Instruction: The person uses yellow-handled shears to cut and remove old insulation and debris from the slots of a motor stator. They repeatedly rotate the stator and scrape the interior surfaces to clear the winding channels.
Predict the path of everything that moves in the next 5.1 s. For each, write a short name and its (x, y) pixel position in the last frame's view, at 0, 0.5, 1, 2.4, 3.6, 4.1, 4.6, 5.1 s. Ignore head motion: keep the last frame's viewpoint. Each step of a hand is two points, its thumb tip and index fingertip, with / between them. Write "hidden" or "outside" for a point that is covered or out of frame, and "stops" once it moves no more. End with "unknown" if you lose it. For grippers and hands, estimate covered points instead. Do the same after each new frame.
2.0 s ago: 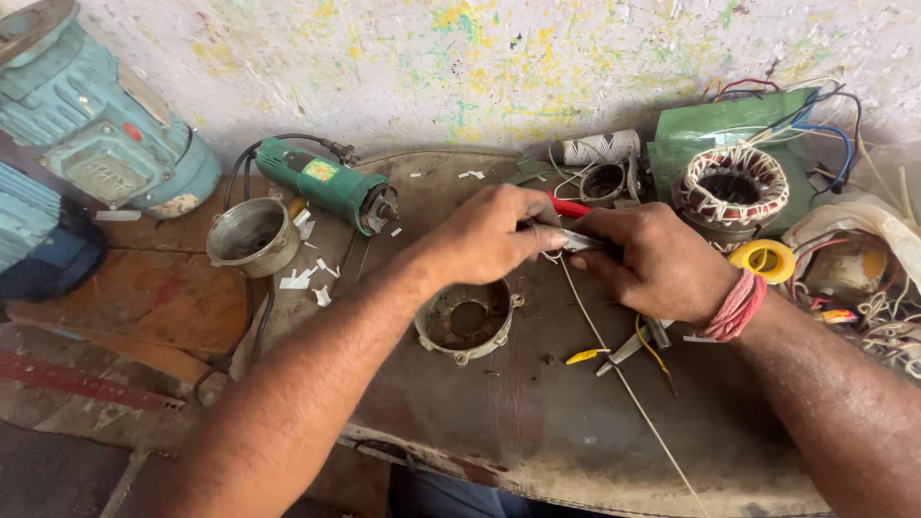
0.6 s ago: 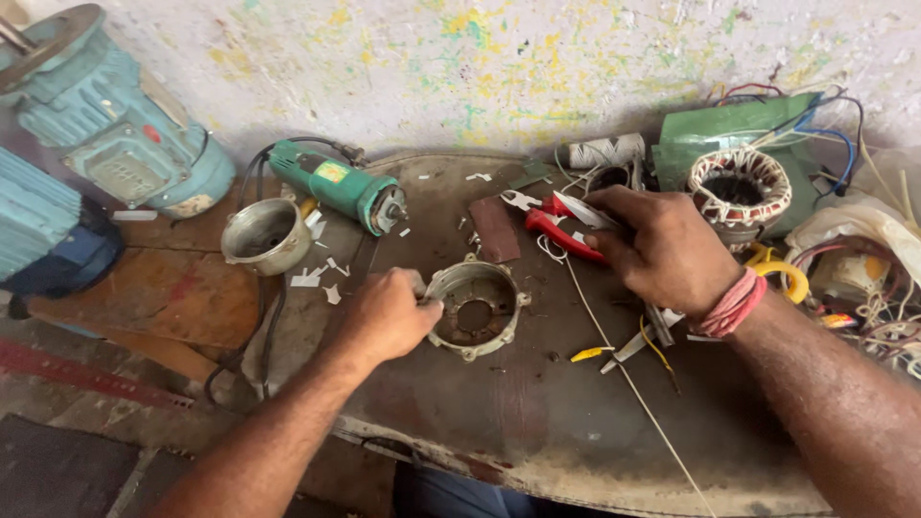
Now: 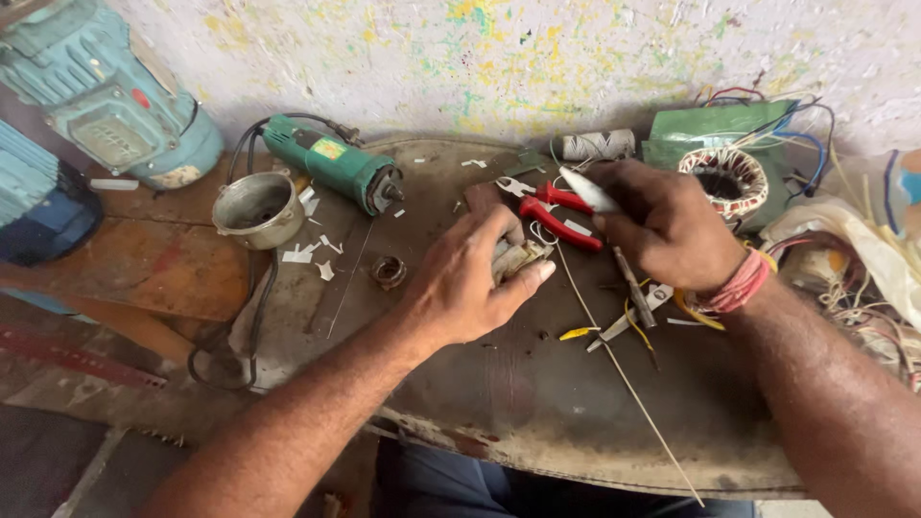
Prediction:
yellow-handled shears: (665, 242) (709, 259) (895, 311) (692, 238) (691, 241) (678, 233) (681, 260) (675, 222)
shallow metal motor end cover: (504, 263) (513, 281) (508, 278) (525, 234) stops
left hand: (541, 269)/(512, 242) (569, 231)/(561, 242) (539, 215)/(558, 220) (538, 189)/(563, 186) (529, 195)/(559, 186) (528, 196)/(559, 185) (527, 201)/(558, 184) (524, 207)/(556, 187)
right hand: (606, 222)/(593, 185) (733, 207)/(716, 180) (864, 181)/(916, 174) (586, 231)/(581, 224) (585, 244)/(584, 249) (578, 255)/(577, 260) (577, 256)/(582, 261) (572, 252)/(564, 256)

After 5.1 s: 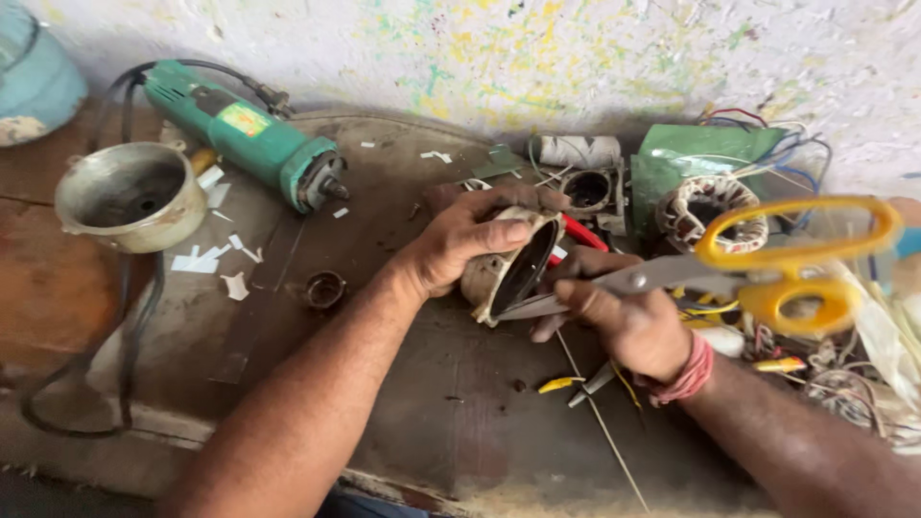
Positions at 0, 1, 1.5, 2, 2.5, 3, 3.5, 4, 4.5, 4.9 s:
yellow-handled shears: (705, 273) (695, 282) (704, 302) (689, 338) (667, 357) (713, 315) (700, 323) (687, 276) (695, 273) (687, 264)
left hand: (520, 231)/(556, 204) (523, 223)/(553, 203) (524, 225)/(553, 201) (522, 256)/(557, 206) (529, 308)/(568, 211) (516, 292)/(559, 209) (515, 252)/(550, 209) (514, 262)/(552, 218) stops
right hand: (571, 290)/(559, 292) (576, 277)/(569, 277) (584, 274)/(576, 272) (582, 296)/(570, 275) (587, 280)/(574, 255) (593, 271)/(586, 258) (583, 274)/(574, 257) (558, 292)/(552, 301) (572, 283)/(554, 278) (565, 283)/(549, 286)

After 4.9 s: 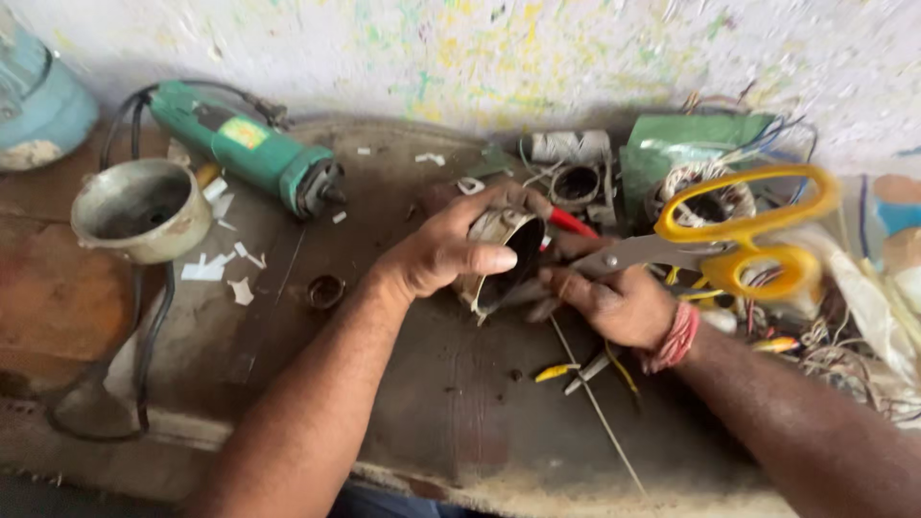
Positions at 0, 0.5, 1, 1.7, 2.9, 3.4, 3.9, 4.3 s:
yellow-handled shears: (673, 255) (679, 279) (668, 346) (672, 267) (663, 293) (665, 280) (664, 262) (662, 280)
left hand: (500, 262)/(539, 213) (503, 263)/(537, 212) (514, 264)/(519, 223) (513, 231)/(509, 222) (519, 230)/(516, 214) stops
right hand: (554, 279)/(539, 283) (562, 270)/(552, 257) (567, 265)/(559, 242) (539, 283)/(536, 286) (544, 272)/(540, 259) (552, 259)/(540, 240) (546, 267)/(541, 261) (550, 260)/(543, 249)

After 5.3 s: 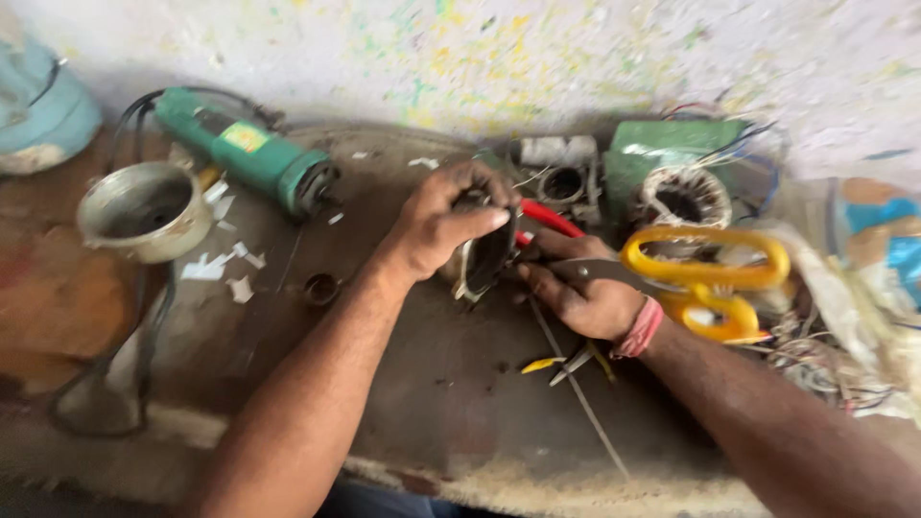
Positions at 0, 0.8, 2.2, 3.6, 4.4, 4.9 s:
yellow-handled shears: (640, 279) (653, 273) (613, 298) (639, 259) (650, 279) (631, 301)
left hand: (499, 221)/(499, 207) (495, 232)/(508, 182) (508, 223)/(500, 212) (491, 216)/(484, 205) stops
right hand: (527, 267)/(525, 264) (545, 249)/(541, 242) (523, 275)/(523, 272) (527, 267)/(518, 268) (545, 282)/(531, 272) (557, 289)/(526, 269)

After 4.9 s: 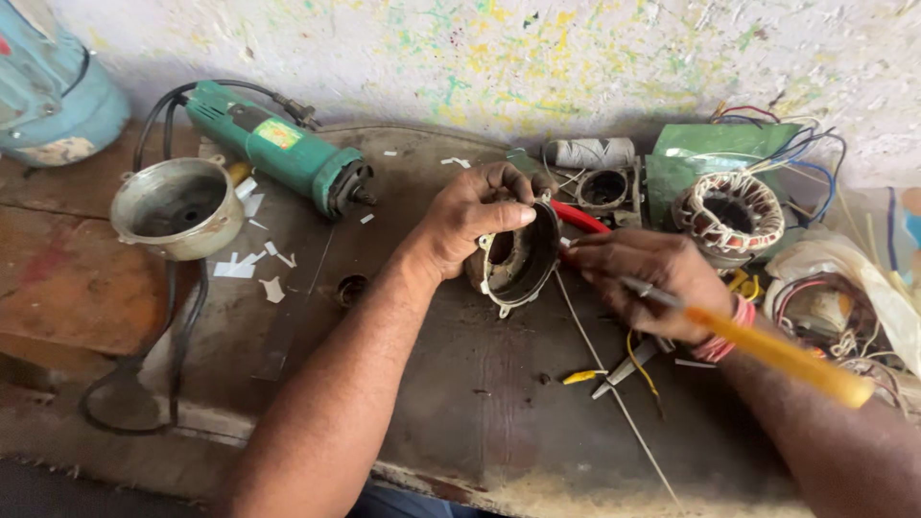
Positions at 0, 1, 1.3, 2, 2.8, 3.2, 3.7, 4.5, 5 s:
yellow-handled shears: (688, 311) (659, 357) (684, 309) (818, 281) (754, 294) (722, 293) (696, 321) (734, 329) (739, 317)
shallow metal motor end cover: (514, 252) (518, 247) (516, 250) (523, 256) (554, 310) (536, 258) (571, 299) stops
left hand: (527, 218)/(522, 205) (528, 216)/(525, 202) (528, 216)/(526, 204) (540, 251)/(555, 190) (529, 347)/(586, 287) (518, 264)/(498, 189) (546, 248)/(531, 226) (451, 137)/(435, 156) (565, 263)/(542, 220)
right hand: (605, 294)/(572, 272) (586, 310)/(562, 287) (594, 280)/(573, 256) (695, 212)/(688, 183) (675, 246)/(658, 195) (670, 286)/(657, 184) (686, 236)/(695, 225) (681, 251)/(687, 231) (689, 234)/(692, 212)

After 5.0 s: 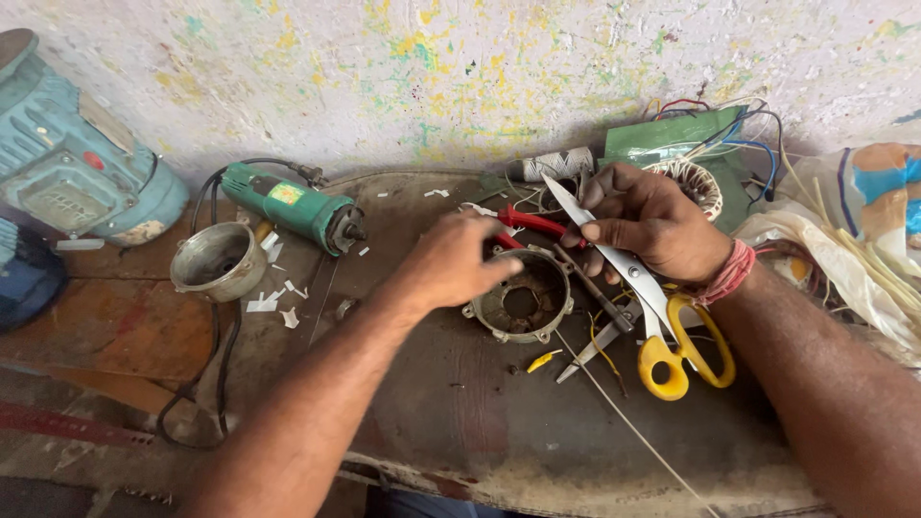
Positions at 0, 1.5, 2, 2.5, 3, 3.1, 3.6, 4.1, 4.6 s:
yellow-handled shears: (645, 288) (705, 330) (692, 321) (687, 331) (693, 373) (695, 341) (738, 332) (713, 341) (707, 328)
left hand: (513, 267)/(493, 234) (527, 233)/(526, 228) (549, 268)/(526, 232) (549, 266)/(530, 236) (555, 266)/(532, 224) (551, 265)/(533, 228) (545, 264)/(534, 237) (548, 265)/(532, 229) (548, 270)/(530, 231)
right hand: (589, 224)/(589, 206) (589, 315)/(578, 291) (567, 318)/(563, 304) (577, 324)/(569, 299) (575, 335)/(565, 306) (574, 326)/(571, 306) (595, 290)/(603, 284) (584, 326)/(580, 303) (585, 329)/(576, 306)

